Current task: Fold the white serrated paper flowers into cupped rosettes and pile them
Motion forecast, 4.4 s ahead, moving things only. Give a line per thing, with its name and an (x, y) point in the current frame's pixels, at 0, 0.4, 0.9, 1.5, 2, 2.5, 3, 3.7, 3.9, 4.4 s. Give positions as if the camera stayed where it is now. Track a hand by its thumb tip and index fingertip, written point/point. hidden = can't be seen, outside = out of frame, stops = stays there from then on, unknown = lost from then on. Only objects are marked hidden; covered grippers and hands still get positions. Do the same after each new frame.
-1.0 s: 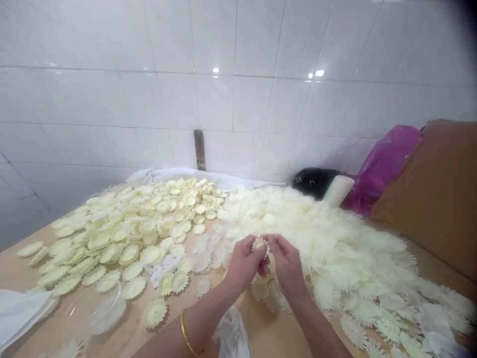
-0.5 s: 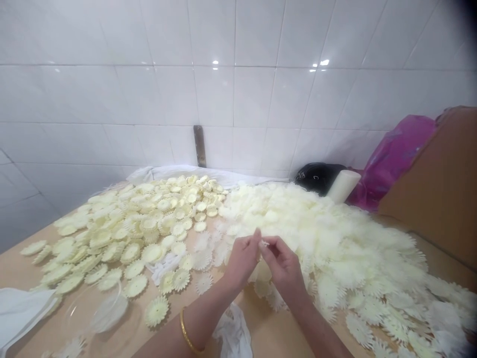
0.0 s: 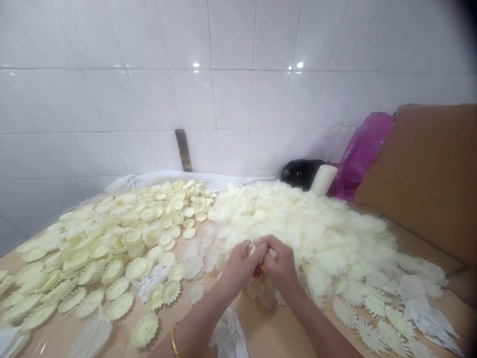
stack of cream serrated paper flowers: (257, 250) (262, 255) (253, 258) (249, 259) (246, 260) (246, 253) (249, 255) (251, 256) (250, 252) (258, 265)
left hand: (265, 242)/(262, 256) (269, 247)/(267, 260) (262, 252)/(262, 253) (258, 246)/(255, 265) (241, 235)/(252, 264) (240, 235)/(252, 266) (247, 237)/(257, 265) (257, 246)/(256, 263) (257, 248)/(256, 254) (269, 258)/(263, 270)
right hand: (262, 245)/(257, 250) (272, 229)/(275, 244) (286, 227)/(283, 221) (254, 251)/(249, 246) (254, 256)/(248, 258) (252, 254)/(247, 248) (256, 252)/(251, 255) (283, 230)/(282, 240) (283, 230)/(281, 237) (286, 229)/(287, 243)

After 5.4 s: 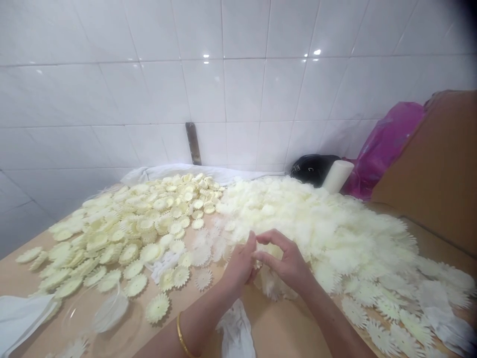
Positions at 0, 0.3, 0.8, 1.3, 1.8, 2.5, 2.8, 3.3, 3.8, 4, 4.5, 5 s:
stack of cream serrated paper flowers: (257, 259) (262, 250) (259, 252) (267, 259) (255, 250) (257, 247) (264, 256) (251, 251) (256, 255) (258, 255) (257, 248) (257, 253)
left hand: (257, 234)/(258, 258) (270, 242)/(270, 259) (269, 245)/(266, 259) (274, 253)/(277, 257) (259, 237)/(256, 254) (268, 244)/(263, 248) (274, 257)/(264, 262) (259, 237)/(251, 254) (257, 234)/(251, 260) (258, 234)/(251, 259) (260, 235)/(257, 249) (264, 239)/(257, 255)
right hand: (258, 251)/(256, 245) (268, 239)/(264, 247) (268, 243)/(265, 230) (297, 222)/(296, 230) (280, 234)/(272, 235) (268, 241)/(263, 247) (291, 228)/(289, 241) (281, 231)/(280, 234) (265, 243)/(264, 255) (285, 231)/(284, 244) (288, 228)/(284, 231) (268, 242)/(265, 245)

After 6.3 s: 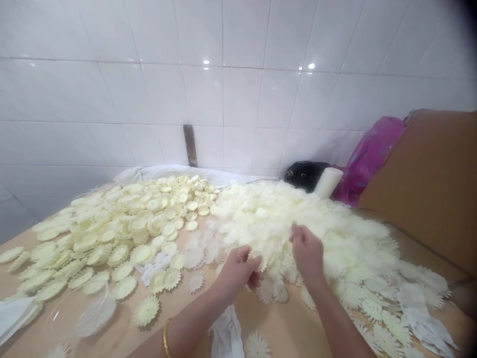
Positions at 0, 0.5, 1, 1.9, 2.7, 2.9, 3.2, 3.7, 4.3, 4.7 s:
stack of cream serrated paper flowers: (257, 262) (249, 255) (249, 257) (236, 242) (228, 231) (231, 232) (234, 236) (235, 244) (237, 239) (235, 240)
left hand: (265, 258)/(253, 264) (259, 247)/(250, 262) (251, 237)/(252, 261) (242, 232)/(239, 242) (233, 222)/(236, 226) (239, 224)/(240, 229) (245, 230)/(238, 249) (240, 229)/(237, 251) (246, 235)/(244, 244) (245, 234)/(244, 245)
right hand: (292, 225)/(288, 237) (268, 237)/(263, 241) (255, 248)/(254, 256) (279, 268)/(267, 256) (238, 257)/(235, 236) (242, 249)/(244, 240) (250, 231)/(245, 222) (240, 246)/(248, 241) (244, 231)/(251, 242) (268, 208)/(271, 217)

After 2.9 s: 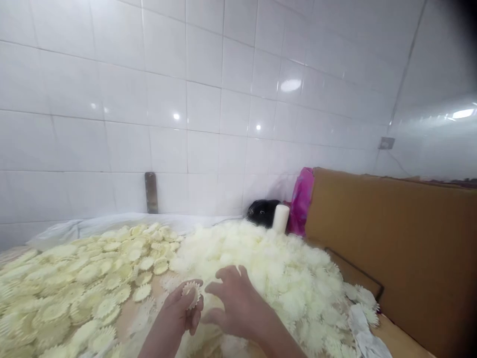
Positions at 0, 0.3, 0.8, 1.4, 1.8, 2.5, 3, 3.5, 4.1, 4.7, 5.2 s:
stack of cream serrated paper flowers: (192, 294) (194, 299) (196, 311) (198, 302) (196, 305) (197, 310) (205, 305) (196, 305) (200, 295) (201, 304) (195, 308)
left hand: (200, 283)/(203, 287) (206, 288)/(199, 317) (202, 289)/(199, 318) (209, 294)/(206, 307) (207, 294)/(206, 309) (204, 291)/(200, 318) (204, 287)/(213, 303) (204, 289)/(206, 303) (205, 283)/(204, 303) (212, 298)/(207, 308) (206, 291)/(201, 313)
right hand: (203, 316)/(206, 302) (210, 290)/(206, 279) (200, 312)/(210, 302) (205, 291)/(213, 303) (232, 256)/(235, 266) (199, 308)/(205, 302) (211, 284)/(210, 297) (205, 283)/(209, 286) (217, 260)/(221, 275) (238, 262)/(240, 274) (204, 300)/(207, 298)

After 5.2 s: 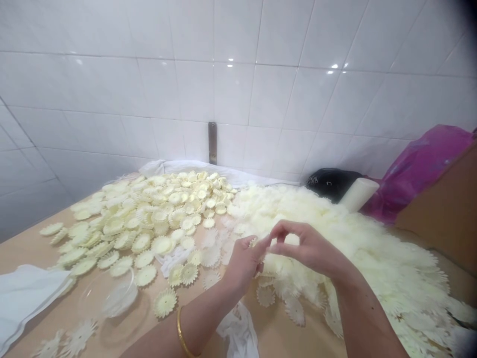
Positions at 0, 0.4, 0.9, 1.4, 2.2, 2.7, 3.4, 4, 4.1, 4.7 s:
left hand: (270, 237)/(261, 252) (267, 234)/(269, 247) (272, 242)/(268, 247) (276, 248)/(273, 257) (254, 230)/(266, 250) (269, 241)/(266, 252) (276, 240)/(274, 248) (265, 237)/(259, 252) (261, 234)/(259, 253) (266, 239)/(263, 244)
right hand: (270, 244)/(271, 243) (268, 234)/(270, 245) (265, 233)/(273, 244) (298, 214)/(295, 219) (263, 246)/(266, 251) (264, 232)/(271, 245) (296, 216)/(291, 218) (262, 249)/(261, 240) (261, 248)/(260, 242) (263, 230)/(267, 244)

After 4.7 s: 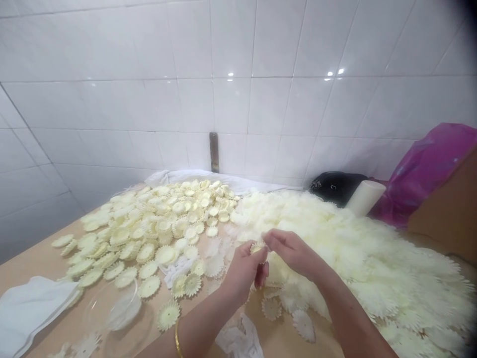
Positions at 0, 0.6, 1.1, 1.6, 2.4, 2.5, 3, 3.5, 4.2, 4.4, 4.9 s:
stack of cream serrated paper flowers: (259, 249) (266, 259) (261, 255) (260, 261) (261, 247) (263, 251) (267, 258) (261, 256) (264, 254) (260, 252) (267, 248)
left hand: (269, 247)/(267, 252) (276, 252)/(272, 264) (269, 247)/(264, 263) (259, 238)/(267, 262) (269, 241)/(266, 246) (273, 247)/(268, 247) (275, 249)/(268, 263) (267, 245)/(267, 257) (270, 248)/(261, 253) (266, 241)/(256, 254) (273, 246)/(261, 255)
right hand: (265, 238)/(270, 252) (303, 219)/(302, 234) (302, 227)/(301, 223) (264, 252)/(266, 255) (277, 224)/(278, 239) (291, 221)/(290, 234) (298, 228)/(310, 243) (265, 257)/(273, 255) (271, 241)/(275, 246) (266, 249)/(271, 250) (274, 240)/(274, 249)

